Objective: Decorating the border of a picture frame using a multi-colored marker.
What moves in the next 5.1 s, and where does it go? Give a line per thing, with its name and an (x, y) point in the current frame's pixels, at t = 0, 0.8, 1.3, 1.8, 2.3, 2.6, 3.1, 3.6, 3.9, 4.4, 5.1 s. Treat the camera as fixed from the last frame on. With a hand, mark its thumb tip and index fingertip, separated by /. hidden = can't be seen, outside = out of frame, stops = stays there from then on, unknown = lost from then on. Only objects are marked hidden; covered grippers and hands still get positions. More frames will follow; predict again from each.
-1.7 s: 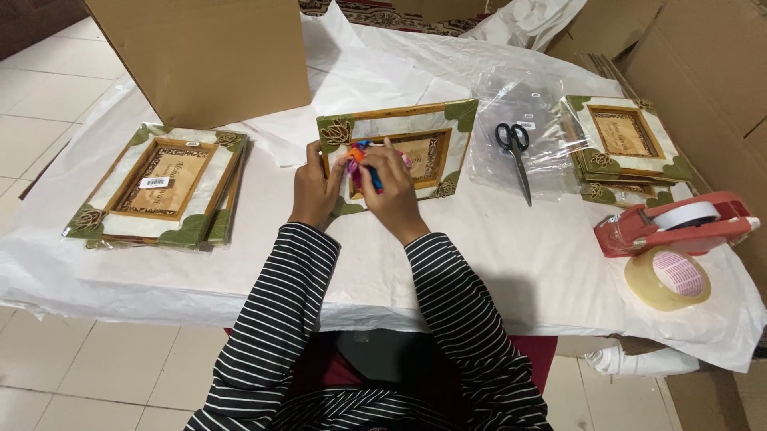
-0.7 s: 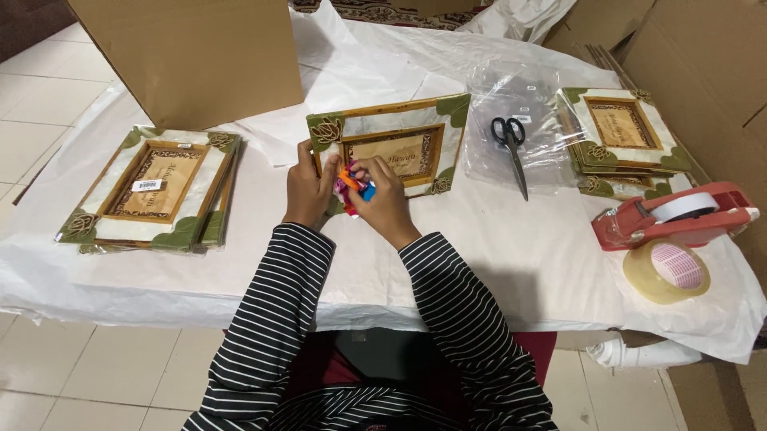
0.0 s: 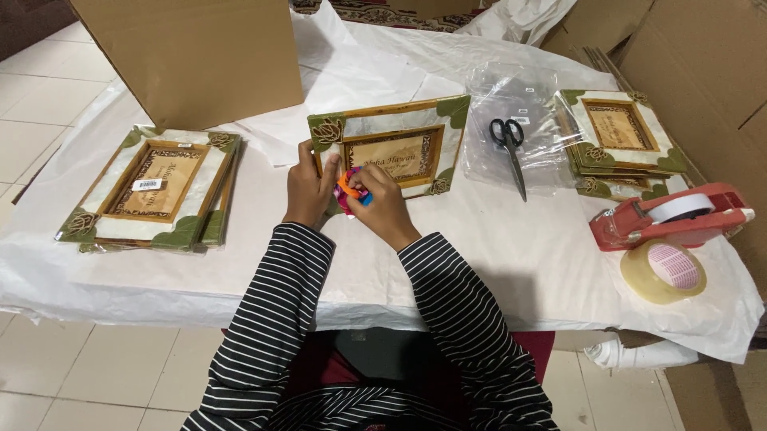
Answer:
multi-colored cloth: (351, 193) (347, 200) (379, 184) (416, 175) (429, 151) (425, 167) (437, 140) (380, 150) (346, 156) (351, 187) (369, 191)
left hand: (335, 155)/(322, 143) (337, 157)/(321, 143) (355, 166)/(323, 143) (352, 162)/(322, 143) (353, 161)/(323, 143) (352, 160)/(322, 143) (353, 163)/(322, 144) (355, 166)/(322, 144) (344, 163)/(320, 144) (341, 162)/(320, 143) (350, 164)/(320, 145)
right hand: (353, 194)/(351, 188) (347, 199)/(343, 192) (383, 194)/(376, 194) (422, 186)/(419, 187) (436, 155)/(434, 152) (430, 172)/(432, 166) (444, 146)/(445, 132) (390, 154)/(381, 138) (357, 160)/(345, 151) (353, 187)/(345, 181) (377, 194)/(372, 192)

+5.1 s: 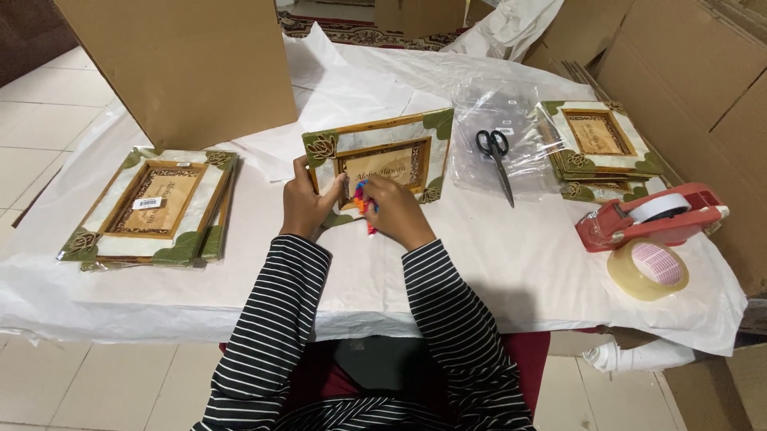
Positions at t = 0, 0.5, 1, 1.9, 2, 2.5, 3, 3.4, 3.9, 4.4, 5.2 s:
multi-colored cloth: (363, 202) (408, 182) (415, 155) (348, 205) (348, 208) (394, 193) (425, 153) (369, 160) (343, 212) (408, 187) (351, 175)
right hand: (372, 205)/(367, 203) (421, 191)/(415, 188) (420, 161)/(417, 153) (344, 206)/(345, 196) (344, 212)/(348, 200) (397, 199)/(395, 186) (427, 160)/(428, 152) (372, 165)/(369, 154) (341, 215)/(342, 205) (408, 197)/(412, 188) (355, 184)/(348, 167)

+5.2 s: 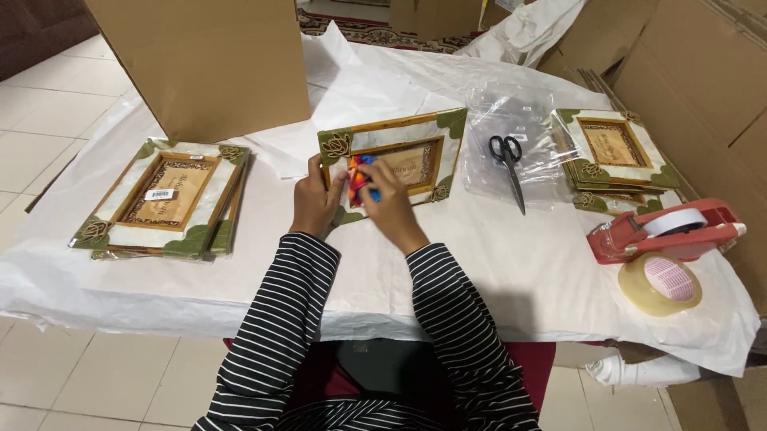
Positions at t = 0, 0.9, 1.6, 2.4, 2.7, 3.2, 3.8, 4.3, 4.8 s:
multi-colored cloth: (362, 176) (421, 176) (390, 160) (404, 179) (416, 160) (372, 189) (404, 165) (353, 182) (354, 185)
left hand: (344, 172)/(328, 155) (358, 175)/(329, 156) (334, 164)/(332, 149) (335, 165)/(330, 153) (336, 165)/(331, 152) (327, 162)/(331, 152) (324, 157)/(334, 146) (323, 164)/(327, 153) (334, 170)/(326, 154)
right hand: (366, 185)/(360, 167) (417, 187)/(424, 173) (389, 172)/(385, 152) (394, 187)/(398, 181) (411, 174)/(416, 161) (368, 198)/(364, 190) (398, 176)/(399, 163) (346, 198)/(340, 185) (345, 198)/(340, 184)

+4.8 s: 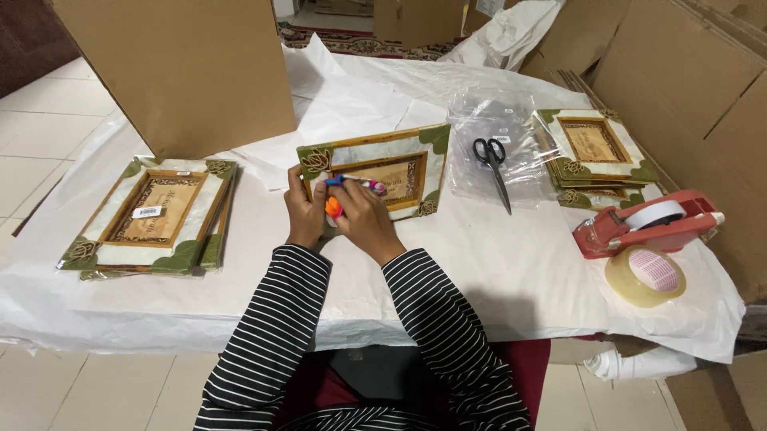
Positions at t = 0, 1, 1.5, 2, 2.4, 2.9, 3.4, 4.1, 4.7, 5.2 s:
multi-colored cloth: (342, 193) (343, 210) (340, 199) (338, 226) (369, 223) (377, 219) (368, 218) (424, 164) (429, 160) (425, 166)
right hand: (333, 206)/(328, 193) (332, 218)/(327, 208) (330, 208)/(328, 197) (339, 240)/(343, 233) (373, 230)/(379, 224) (380, 225)/(386, 218) (369, 226)/(374, 221) (423, 169)/(427, 167) (429, 160)/(430, 158) (431, 161)/(429, 164)

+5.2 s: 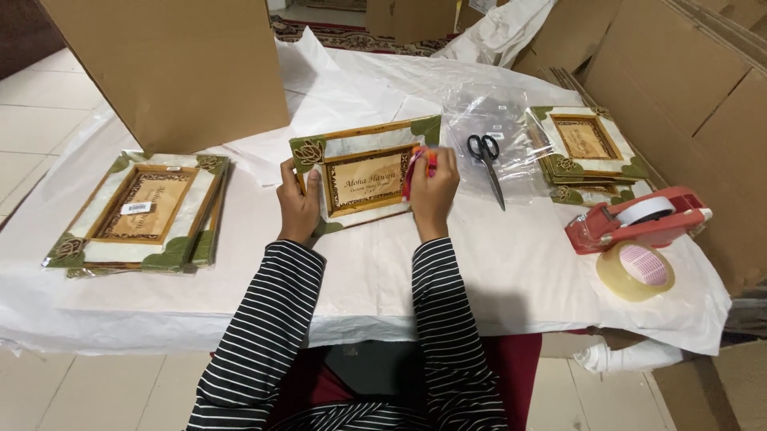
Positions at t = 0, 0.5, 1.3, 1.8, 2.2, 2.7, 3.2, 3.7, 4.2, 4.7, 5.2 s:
multi-colored cloth: (419, 163) (350, 159) (338, 156) (394, 133) (390, 134) (347, 144) (420, 129) (420, 127) (419, 127) (422, 127) (353, 145)
right hand: (426, 158)/(423, 161) (339, 169)/(334, 152) (309, 198)/(318, 156) (350, 165)/(382, 126) (345, 173)/(376, 125) (309, 198)/(328, 140) (375, 155)/(416, 120) (372, 150)/(417, 116) (376, 148)/(421, 119) (377, 148)/(422, 118) (323, 191)/(343, 143)

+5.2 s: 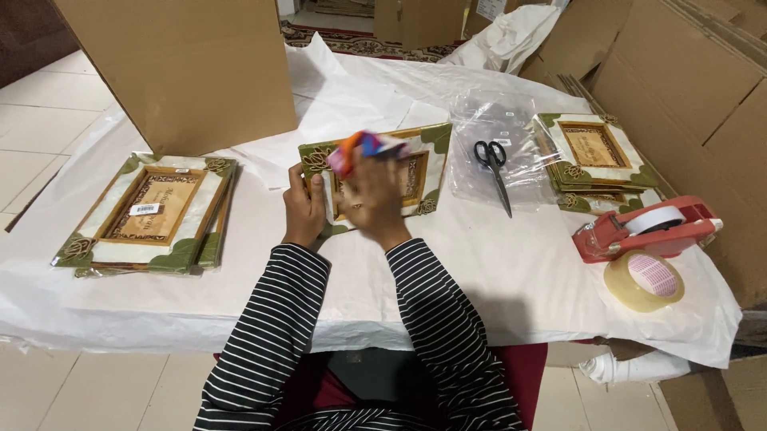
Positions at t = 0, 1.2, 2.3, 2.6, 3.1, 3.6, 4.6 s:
multi-colored cloth: (362, 151) (344, 149) (432, 132) (430, 138) (434, 135) (404, 136) (394, 138)
right hand: (331, 196)/(352, 149) (325, 191)/(347, 143) (386, 152)/(429, 123) (380, 156)/(425, 127) (385, 153)/(428, 125) (355, 170)/(389, 129) (352, 176)/(378, 133)

